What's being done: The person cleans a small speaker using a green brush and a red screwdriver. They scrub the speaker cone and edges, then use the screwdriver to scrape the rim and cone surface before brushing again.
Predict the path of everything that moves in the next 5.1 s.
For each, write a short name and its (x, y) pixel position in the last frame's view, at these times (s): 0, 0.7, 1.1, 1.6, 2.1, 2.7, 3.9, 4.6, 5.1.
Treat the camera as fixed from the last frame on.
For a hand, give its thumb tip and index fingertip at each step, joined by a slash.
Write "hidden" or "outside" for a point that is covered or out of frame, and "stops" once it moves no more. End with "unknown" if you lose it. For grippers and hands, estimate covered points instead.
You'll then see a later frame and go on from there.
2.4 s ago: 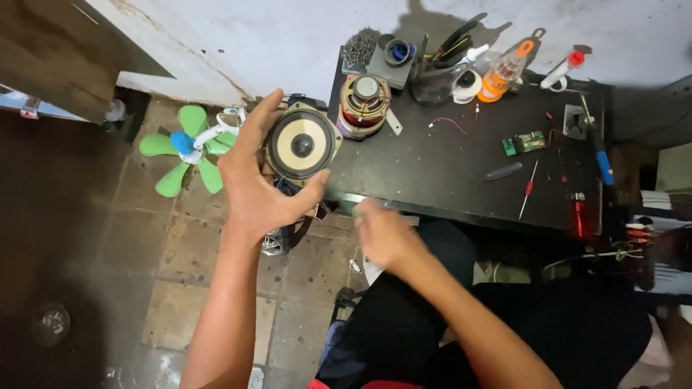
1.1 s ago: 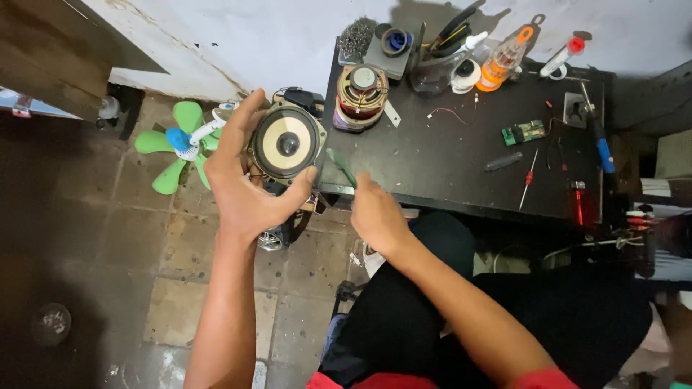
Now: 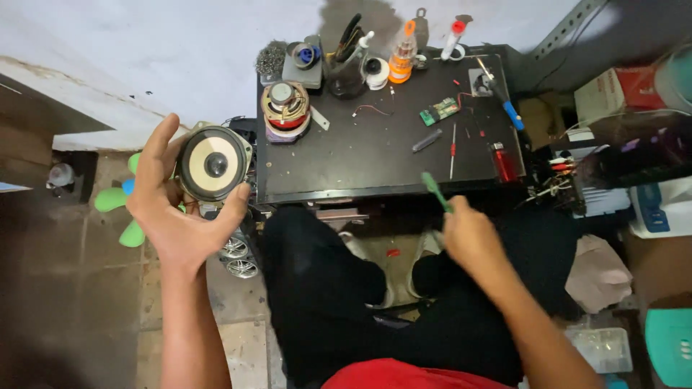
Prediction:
small speaker with cream cone: (214, 164) (336, 132) (351, 126) (366, 137) (375, 147) (361, 134) (378, 165) (372, 163) (370, 158)
green brush: (436, 192) (389, 184) (410, 116) (407, 110) (411, 144) (413, 158) (400, 174) (402, 166) (387, 191)
left hand: (241, 183)/(174, 121) (349, 150)/(323, 92) (334, 119)/(358, 121) (349, 128)/(369, 130) (361, 140)/(375, 145) (342, 125)/(363, 130) (378, 147)/(397, 140) (356, 132)/(396, 137) (352, 131)/(391, 129)
right hand: (448, 219)/(450, 213) (404, 199)/(398, 194) (430, 144)/(419, 134) (422, 134)/(415, 130) (390, 147)/(391, 142) (398, 186)/(395, 184) (409, 184)/(410, 186) (407, 181)/(405, 184) (393, 202)/(396, 203)

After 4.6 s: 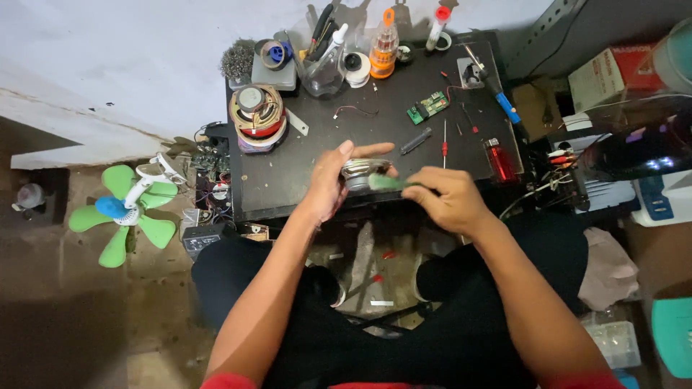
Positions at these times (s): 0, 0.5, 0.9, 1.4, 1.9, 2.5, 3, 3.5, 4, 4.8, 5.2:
small speaker with cream cone: (363, 174) (361, 170) (360, 175) (344, 168) (340, 165) (347, 166) (352, 167) (353, 163) stops
green brush: (395, 184) (378, 211) (399, 176) (380, 161) stops
thin red screwdriver: (444, 148) (444, 148) (444, 148) (444, 148) (448, 133) (394, 146) (415, 130) (395, 143) (400, 145) (404, 148) (398, 149)
left hand: (344, 141)/(389, 143) (338, 141)/(383, 135) (357, 164)/(379, 138) (343, 166)/(363, 130) (340, 162)/(360, 126) (342, 163)/(362, 122) (349, 164)/(369, 124) (357, 161)/(369, 121) (356, 159)/(366, 120) stops
right hand: (403, 190)/(401, 193) (389, 214)/(393, 213) (417, 179)/(418, 175) (403, 157)/(408, 147) (453, 143)/(454, 145) (418, 161)/(415, 152) (403, 166)/(400, 161) (405, 171)/(401, 168) (412, 159)/(406, 153) (421, 158)/(414, 151) (418, 158)/(413, 151)

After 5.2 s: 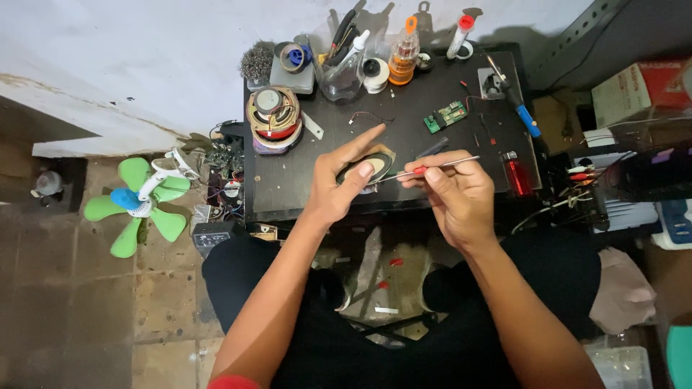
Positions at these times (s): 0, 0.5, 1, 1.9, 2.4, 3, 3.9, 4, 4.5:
thin red screwdriver: (421, 171) (409, 175) (411, 168) (433, 173) (429, 171) (417, 175) (450, 168) (472, 138) (453, 163)
left hand: (372, 165)/(382, 126) (376, 160)/(381, 124) (376, 156)/(379, 120) (363, 175)/(382, 120) (361, 184)/(382, 124) (362, 183)/(383, 124) (353, 174)/(370, 117) (353, 170)/(367, 115) (364, 167)/(366, 115)
right hand: (434, 170)/(429, 162) (419, 175)/(415, 168) (420, 166)/(414, 160) (449, 172)/(444, 165) (445, 169)/(440, 165) (430, 173)/(426, 169) (461, 160)/(451, 160) (451, 148)/(449, 151) (424, 158)/(429, 155)

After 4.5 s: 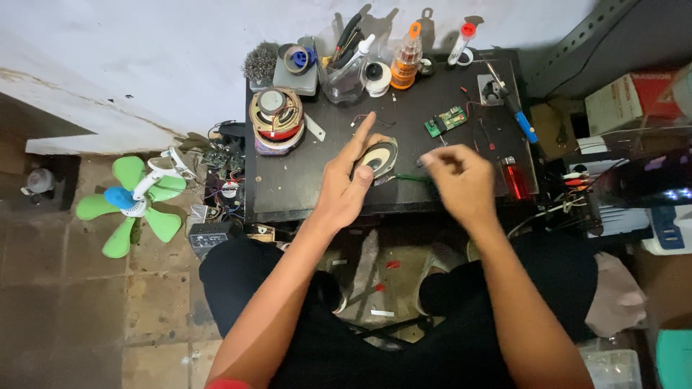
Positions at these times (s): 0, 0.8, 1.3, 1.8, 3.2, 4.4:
small speaker with cream cone: (377, 161) (393, 178) (392, 176) (390, 167) (384, 161) (382, 168)
left hand: (369, 167)/(371, 117) (390, 188)/(397, 129) (401, 191)/(390, 126) (398, 179)/(385, 118) (356, 154)/(375, 115) (379, 191)/(386, 128)
right hand: (425, 160)/(430, 157) (390, 195)/(395, 203) (386, 196)/(390, 201) (387, 188)/(387, 202) (404, 217)/(401, 221) (422, 168)/(426, 153)

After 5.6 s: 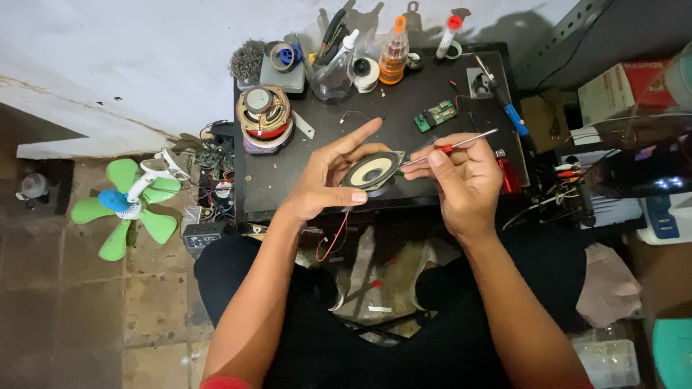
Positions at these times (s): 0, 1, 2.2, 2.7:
thin red screwdriver: (447, 149) (459, 157) (432, 168) (457, 157)
left hand: (367, 203)/(378, 124) (362, 205)/(381, 126) (379, 195)/(376, 122) (379, 196)/(377, 123)
right hand: (436, 152)/(439, 144) (433, 161)/(440, 156) (416, 173)/(425, 169) (446, 160)/(452, 156)

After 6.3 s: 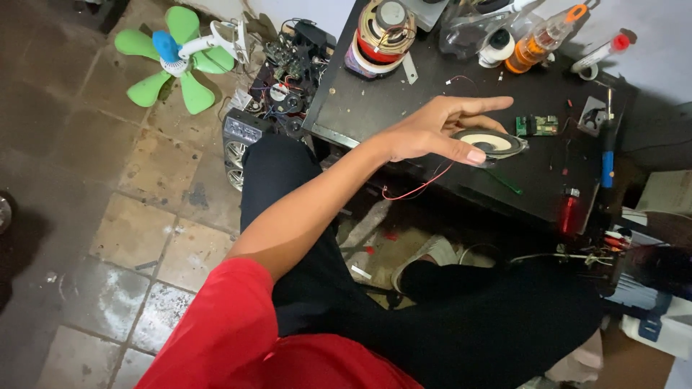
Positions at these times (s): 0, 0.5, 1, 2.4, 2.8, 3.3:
left hand: (478, 160)/(511, 102) (478, 161)/(512, 102) (471, 148)/(515, 93) (475, 170)/(512, 101) stops

